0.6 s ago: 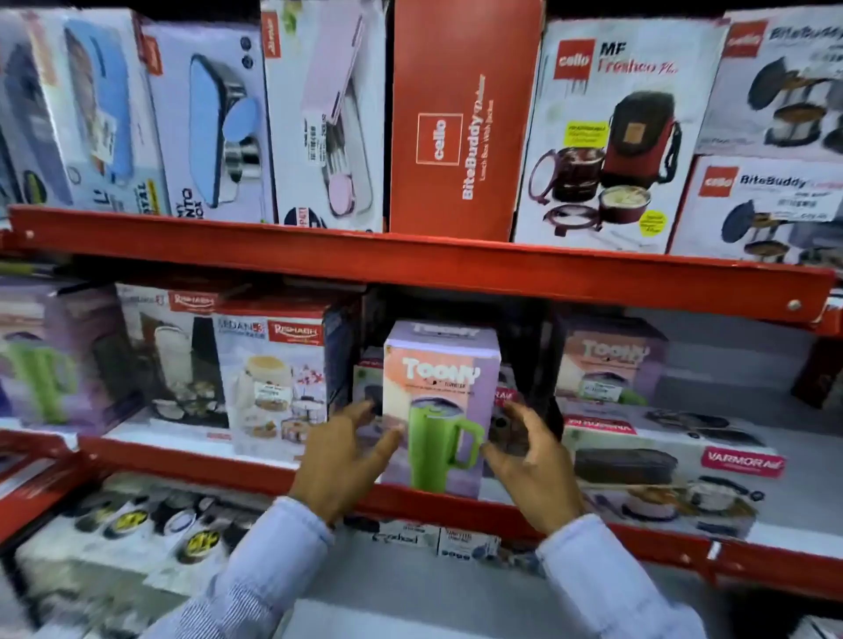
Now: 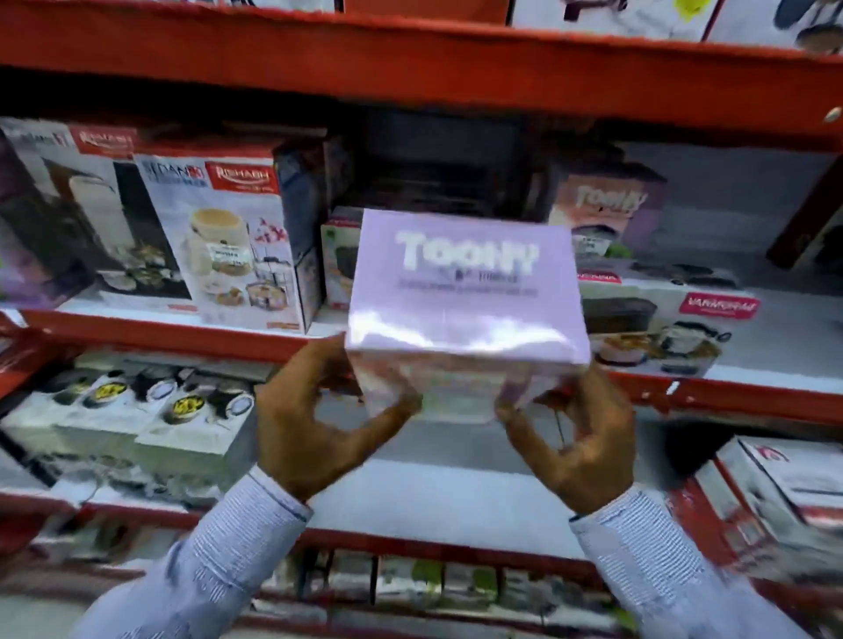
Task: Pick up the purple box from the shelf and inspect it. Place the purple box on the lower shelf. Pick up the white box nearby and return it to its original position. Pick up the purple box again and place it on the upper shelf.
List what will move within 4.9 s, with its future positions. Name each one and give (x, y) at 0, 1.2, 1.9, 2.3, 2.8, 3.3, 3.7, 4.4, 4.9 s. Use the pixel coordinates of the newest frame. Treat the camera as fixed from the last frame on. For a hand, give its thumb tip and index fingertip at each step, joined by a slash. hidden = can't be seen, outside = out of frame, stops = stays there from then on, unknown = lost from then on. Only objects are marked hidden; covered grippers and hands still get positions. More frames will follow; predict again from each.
purple Toony tumbler box: (465, 316) (451, 463) (451, 463) (451, 463) (451, 463) (451, 463) (451, 463) (465, 452) (539, 403)
white Varmora lunch box carton: (659, 320) (659, 320) (622, 263) (425, 281) (404, 295) stops
left hand: (412, 392)/(370, 360) (549, 370)/(516, 294) (519, 300)/(496, 240) (354, 305)/(332, 279) (332, 328)/(319, 309) (329, 327)/(306, 303) (381, 496)/(363, 446) (439, 484)/(413, 431) (505, 447)/(456, 375)
right hand: (512, 392)/(530, 363) (667, 360)/(736, 323) (722, 310)/(741, 281) (518, 318)/(527, 289) (492, 333)/(502, 307) (490, 335)/(501, 306) (519, 493)/(516, 450) (508, 481)/(515, 436) (614, 445)/(611, 381)

